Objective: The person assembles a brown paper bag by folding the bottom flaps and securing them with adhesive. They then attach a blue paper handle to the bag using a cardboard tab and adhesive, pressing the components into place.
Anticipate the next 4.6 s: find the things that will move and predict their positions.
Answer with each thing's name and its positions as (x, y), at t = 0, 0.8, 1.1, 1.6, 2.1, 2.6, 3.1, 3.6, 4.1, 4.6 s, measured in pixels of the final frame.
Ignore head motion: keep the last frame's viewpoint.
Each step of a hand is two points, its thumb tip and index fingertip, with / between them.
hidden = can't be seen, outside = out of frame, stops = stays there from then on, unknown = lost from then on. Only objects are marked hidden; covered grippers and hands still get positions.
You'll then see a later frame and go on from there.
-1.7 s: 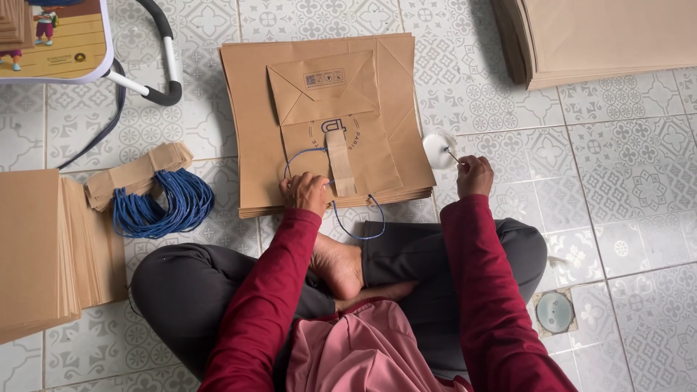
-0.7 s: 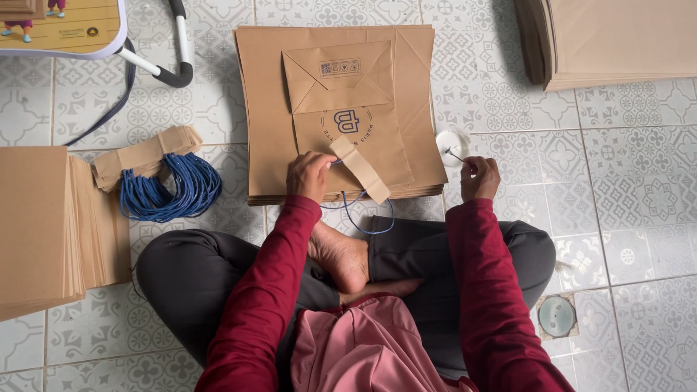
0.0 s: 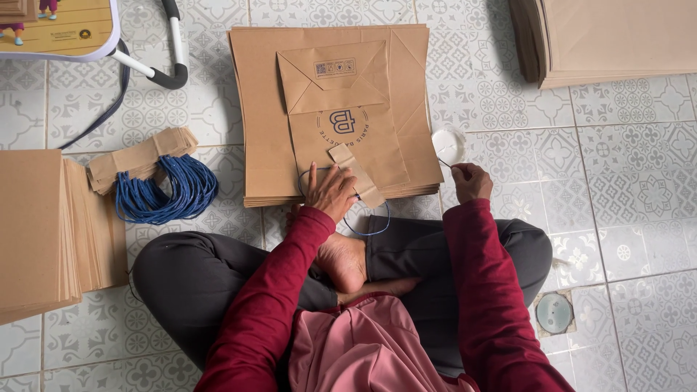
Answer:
thin glue brush: (446, 164) (364, 154) (372, 169) (353, 148) (361, 160) (364, 170) (356, 147) (378, 181) (361, 149) (377, 174)
right hand: (454, 172)/(453, 169) (377, 151)/(373, 149) (381, 164)/(380, 164) (363, 147)/(361, 147) (371, 159)/(369, 159) (373, 168)/(371, 168) (365, 146)/(363, 147) (388, 180)/(386, 181) (370, 150)/(367, 152) (386, 175)/(384, 175)

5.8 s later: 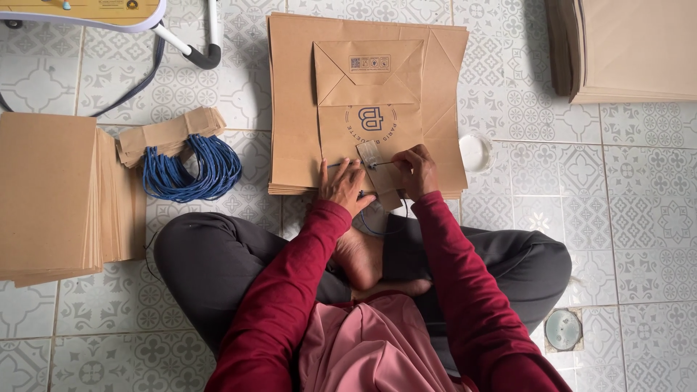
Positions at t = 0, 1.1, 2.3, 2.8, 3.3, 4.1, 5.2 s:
thin glue brush: (386, 163) (398, 198) (390, 174) (405, 208) (404, 208) (406, 203) (390, 177)
right hand: (395, 162)/(393, 160) (410, 203)/(409, 202) (399, 173)/(398, 174) (411, 206)/(412, 208) (411, 204)/(411, 207) (416, 199)/(415, 203) (399, 182)/(396, 181)

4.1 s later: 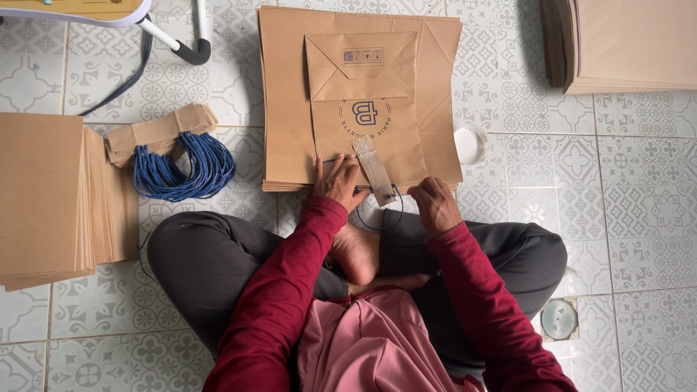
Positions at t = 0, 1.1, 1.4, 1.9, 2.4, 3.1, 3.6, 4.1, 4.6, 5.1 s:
blue cord handle with cardboard tab: (374, 171) (374, 170) (373, 170) (372, 170) (372, 171) (381, 151) (418, 167) (475, 186) (385, 195) (375, 180)
thin glue brush: (401, 195) (384, 169) (394, 189) (398, 199) (398, 199) (463, 150) (471, 158) stops
left hand: (368, 192)/(356, 172) (368, 192)/(356, 171) (368, 190)/(356, 171) (367, 189)/(355, 170) (366, 189)/(354, 170) (363, 163)/(357, 165) (404, 194)/(402, 201) (344, 176)/(347, 159) (343, 162)/(341, 163) (344, 166)/(342, 167)
right hand: (410, 191)/(409, 195) (394, 174)/(391, 173) (406, 198)/(402, 199) (409, 207)/(406, 206) (409, 206)/(406, 203) (461, 155)/(463, 147) (408, 194)/(410, 187) (497, 206)/(493, 202) (409, 208)/(410, 211) (396, 194)/(396, 198)

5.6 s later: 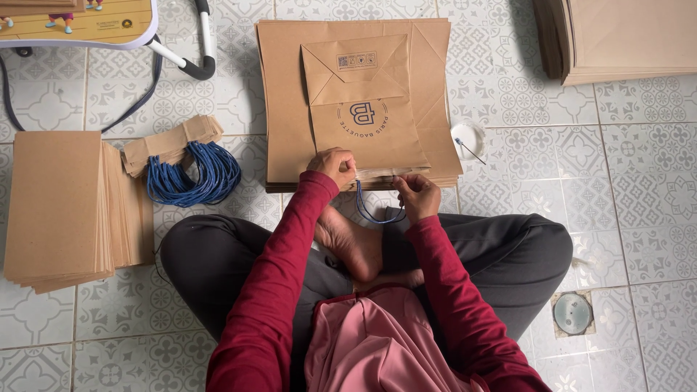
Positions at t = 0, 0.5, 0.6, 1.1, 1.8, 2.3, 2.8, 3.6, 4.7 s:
blue cord handle with cardboard tab: (379, 174) (378, 175) (379, 175) (378, 181) (377, 181) (377, 181) (377, 177) (375, 146) (375, 146)
left hand: (352, 169)/(348, 172) (351, 170)/(350, 169) (351, 171)/(354, 168) (353, 180)/(361, 165) (353, 179)/(359, 169) (354, 184)/(360, 175) (353, 177)/(358, 173) (347, 152)/(351, 144) (343, 147)/(347, 140)
right hand: (396, 179)/(399, 181) (400, 183)/(403, 181) (399, 183)/(402, 181) (397, 184)/(399, 182) (398, 188)/(400, 184) (395, 187)/(398, 184) (400, 182)/(401, 176) (395, 143)/(400, 142) (399, 147)/(402, 143)

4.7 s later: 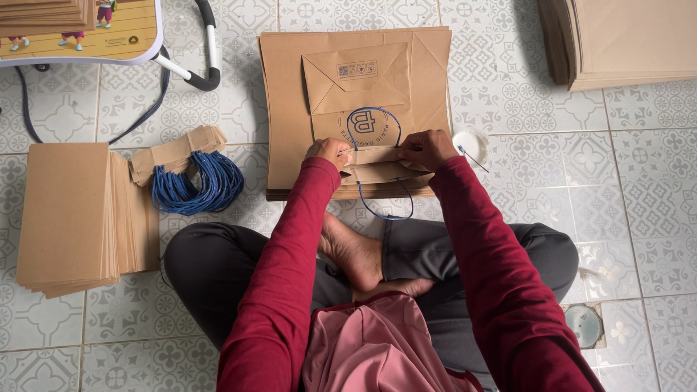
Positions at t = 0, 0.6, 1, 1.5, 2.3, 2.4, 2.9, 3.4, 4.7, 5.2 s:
blue cord handle with cardboard tab: (377, 155) (377, 156) (377, 155) (377, 157) (377, 159) (377, 159) (377, 161) (375, 165) (377, 199) (377, 199)
left hand: (345, 156)/(349, 150) (344, 158)/(350, 150) (344, 158)/(350, 152) (346, 157)/(351, 154) (346, 159)/(352, 158) (346, 160)/(352, 158) (346, 161)/(351, 162) (345, 164)/(348, 167) (355, 195)/(363, 176) (352, 199)/(364, 177)
right hand: (401, 156)/(403, 151) (402, 156)/(403, 153) (402, 156)/(403, 153) (402, 159)/(404, 154) (402, 158)/(403, 155) (403, 158)/(403, 155) (403, 162)/(404, 158) (402, 164)/(404, 162) (407, 190)/(388, 175) (417, 212)/(424, 209)

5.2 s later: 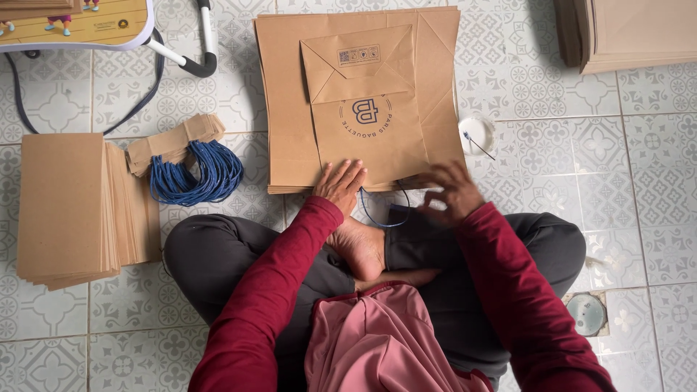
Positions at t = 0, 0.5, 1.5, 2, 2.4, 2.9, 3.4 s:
left hand: (354, 191)/(367, 169) (369, 185)/(368, 165) (372, 209)/(369, 179) (372, 210)/(367, 179) (370, 212)/(366, 178) (359, 103)/(350, 76) (361, 107)/(349, 79)
right hand: (421, 207)/(428, 203) (369, 193)/(372, 161) (378, 218)/(370, 175) (375, 220)/(375, 179) (382, 216)/(373, 175) (364, 104)/(369, 75) (365, 104)/(361, 76)

